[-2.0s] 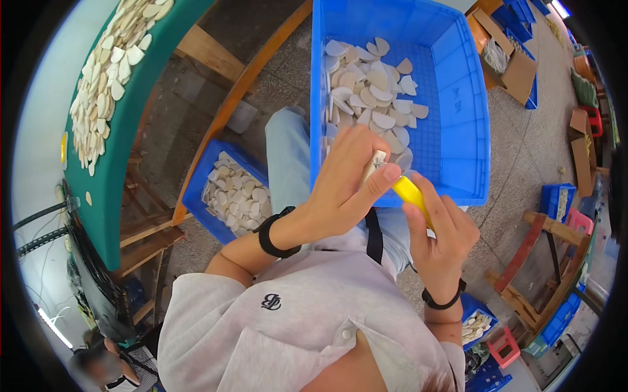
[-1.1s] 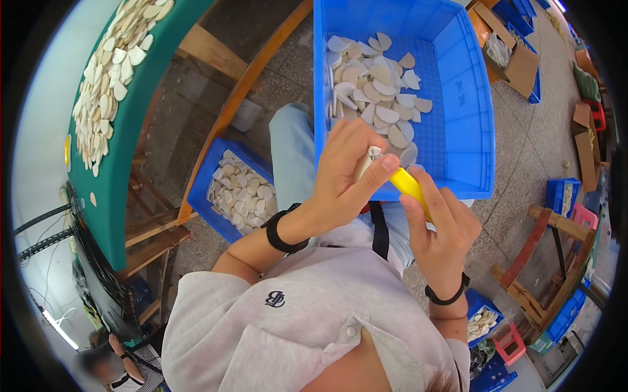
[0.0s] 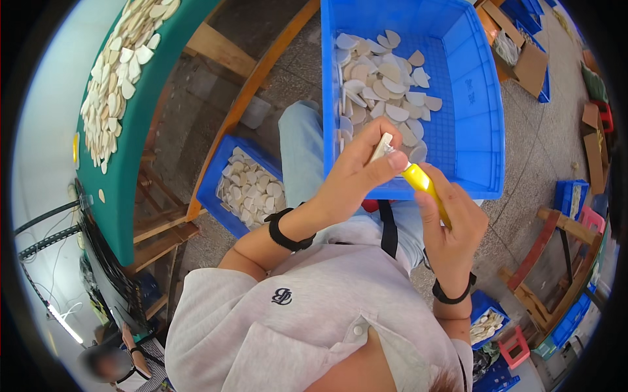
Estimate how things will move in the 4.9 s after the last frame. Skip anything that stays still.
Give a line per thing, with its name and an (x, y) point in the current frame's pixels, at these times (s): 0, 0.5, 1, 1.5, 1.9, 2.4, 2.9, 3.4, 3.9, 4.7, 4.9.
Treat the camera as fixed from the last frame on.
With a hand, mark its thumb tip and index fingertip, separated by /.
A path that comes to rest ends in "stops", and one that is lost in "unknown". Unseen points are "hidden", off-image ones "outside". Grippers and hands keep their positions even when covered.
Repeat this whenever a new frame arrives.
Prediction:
yellow utility knife: (419, 180) (418, 182) (445, 170) (420, 180) (415, 185) (443, 163) (446, 171) (440, 203) (451, 217) (458, 173) (460, 169)
stack of white half-round pieces: (381, 149) (378, 157) (365, 154) (382, 144) (376, 159) (367, 154) (364, 157) (383, 207) (393, 230) hidden hidden
left hand: (395, 143)/(394, 156) (405, 159)/(391, 162) (365, 115)/(372, 160) (379, 131)/(389, 163) (403, 162)/(390, 162) (375, 122)/(375, 159) (357, 103)/(368, 160) (370, 125)/(402, 216) (393, 150)/(410, 236) (99, 61)/(122, 50) (219, 35)/(234, 25)
right hand: (416, 194)/(429, 166) (412, 196)/(427, 167) (441, 182)/(450, 162) (419, 193)/(430, 166) (410, 199)/(426, 169) (435, 175)/(448, 155) (440, 183)/(450, 167) (419, 205)/(424, 179) (432, 221)/(438, 205) (446, 177)/(444, 183) (441, 175)/(445, 178)

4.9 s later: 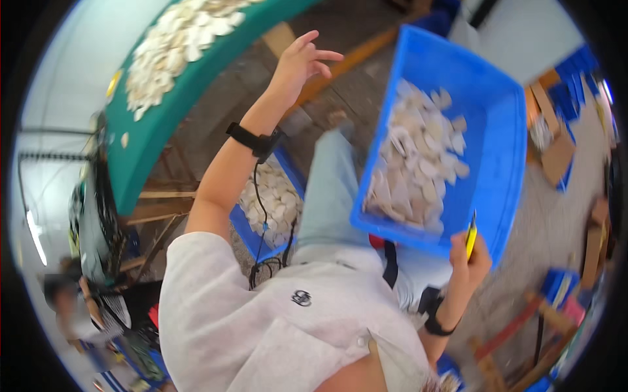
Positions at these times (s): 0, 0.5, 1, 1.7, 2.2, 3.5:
yellow utility knife: (471, 238) (475, 267) (482, 266) (477, 242) (427, 247) (470, 231)
stack of white half-round pieces: hidden hidden hidden (461, 217) hidden (431, 204)
left hand: (311, 45)/(326, 40) (396, 189)/(396, 190) (414, 191)/(417, 186) (454, 232)/(467, 193) (417, 254)/(427, 247) (442, 189)/(434, 211)
right hand: (454, 239)/(457, 243) (462, 263)/(463, 265) (470, 262)/(472, 261) (453, 232)/(455, 233) (423, 258)/(430, 236) (459, 241)/(466, 230)

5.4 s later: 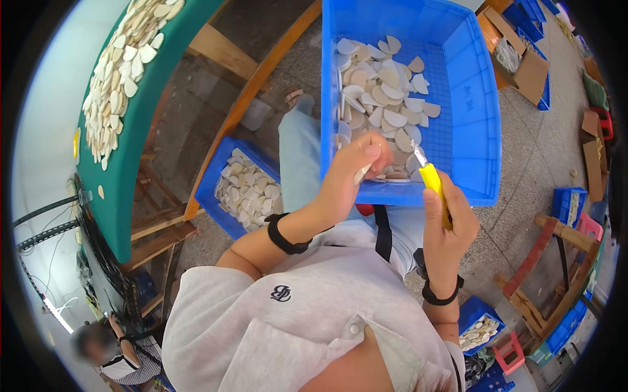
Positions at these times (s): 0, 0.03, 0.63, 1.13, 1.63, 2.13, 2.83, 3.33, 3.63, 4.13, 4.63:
yellow utility knife: (431, 180) (431, 181) (409, 194) (407, 194) (441, 181) (435, 183) (406, 192) (447, 178) (438, 180) (408, 191) (448, 177)
stack of white half-round pieces: (362, 172) (362, 171) (376, 162) (372, 166) (361, 171) (360, 169) (368, 170) (360, 170) (362, 167) (375, 161) (366, 170)
left hand: (379, 145)/(378, 168) (375, 140)/(377, 166) (395, 171)/(388, 163) (390, 168)/(381, 168) (363, 139)/(370, 175) (364, 132)/(368, 172) (391, 170)/(380, 169) (353, 130)/(369, 172) (361, 141)/(372, 171) (392, 173)/(388, 163) (359, 124)/(378, 169)
right hand: (420, 191)/(433, 171) (423, 191)/(436, 171) (401, 207)/(415, 181) (399, 207)/(415, 180) (432, 190)/(445, 173) (428, 195)/(440, 177) (401, 204)/(415, 179) (441, 189)/(452, 173) (433, 192)/(443, 174) (402, 204)/(416, 179) (439, 189)/(450, 168)

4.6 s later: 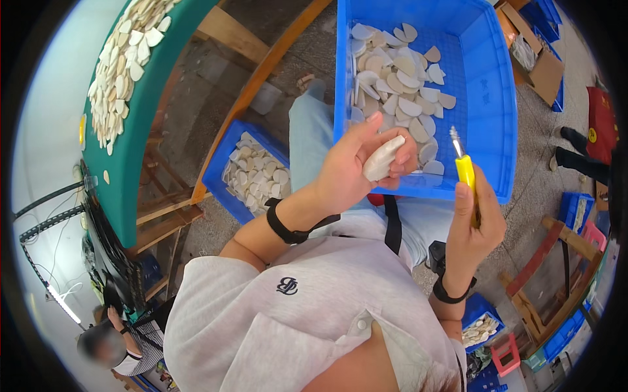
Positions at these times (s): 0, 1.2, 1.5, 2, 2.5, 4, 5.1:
yellow utility knife: (465, 171) (425, 183) (462, 173) (429, 184) (425, 184) (464, 162) (497, 198)
stack of white half-round pieces: (382, 159) (392, 152) (379, 158) (398, 147) (393, 151) hidden hidden
left hand: (376, 110)/(394, 159) (410, 160)/(403, 154) (372, 105)/(391, 159) (402, 146)/(405, 164) (414, 163)/(408, 156) (147, 52)/(167, 42) (388, 130)/(391, 127)
right hand: (456, 183)/(468, 163) (418, 197)/(436, 170) (455, 184)/(469, 166) (426, 197)/(442, 171) (417, 197)/(434, 169) (466, 173)/(471, 157) (494, 207)/(499, 196)

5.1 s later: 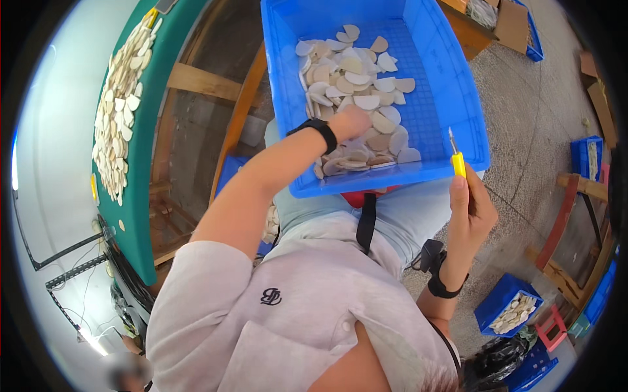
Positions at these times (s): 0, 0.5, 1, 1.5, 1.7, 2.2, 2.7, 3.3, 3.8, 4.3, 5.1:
yellow utility knife: (458, 167) (430, 154) (404, 152) (362, 174) (361, 177) (355, 175) (373, 157) (346, 177) (347, 173) (385, 150) (380, 144)
stack of white half-round pieces: hidden (386, 144) (354, 153) (310, 153) (310, 158) (308, 163) (290, 158) (296, 157) (303, 162) (279, 160) (256, 146)
left hand: (353, 133)/(357, 130) (357, 150)/(358, 139) (325, 167)/(361, 123) (311, 165)/(337, 137) (328, 168)/(333, 144) (331, 162)/(323, 152) (279, 139)/(308, 159) (301, 152)/(317, 157) (323, 157)/(319, 159) (269, 129)/(289, 163) (245, 125)/(271, 138)
right hand: (456, 177)/(461, 164) (396, 154)/(395, 163) (388, 161)/(378, 174) (362, 187)/(366, 155) (361, 191)/(364, 158) (356, 192)/(359, 157) (373, 171)/(380, 144) (348, 192)/(349, 162) (351, 187)/(352, 157) (389, 162)/(392, 142) (382, 158)/(384, 142)

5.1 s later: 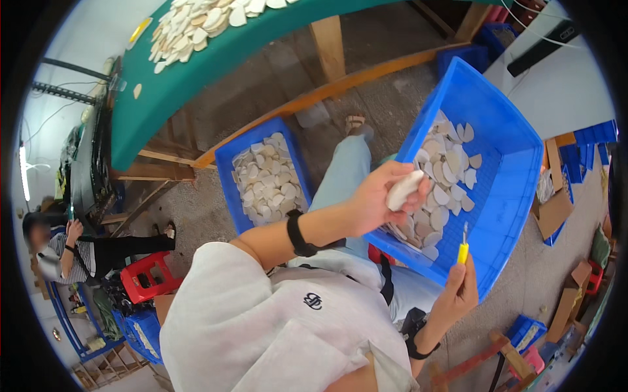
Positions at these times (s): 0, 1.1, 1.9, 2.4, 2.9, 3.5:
yellow utility knife: (462, 254) (436, 242) (435, 245) (468, 249) (455, 270) (460, 269)
stack of white half-round pieces: (403, 190) (409, 213) (408, 216) (416, 235) (419, 257) (422, 258)
left hand: (413, 168)/(420, 197) (429, 226)/(419, 213) (433, 228)/(417, 220) (424, 179)/(415, 246) (442, 205)/(416, 269) (443, 207)/(419, 269)
right hand: (459, 265)/(464, 254) (428, 254)/(449, 233) (427, 257)/(448, 237) (449, 252)/(461, 239) (441, 270)/(451, 253) (443, 266)/(455, 252)

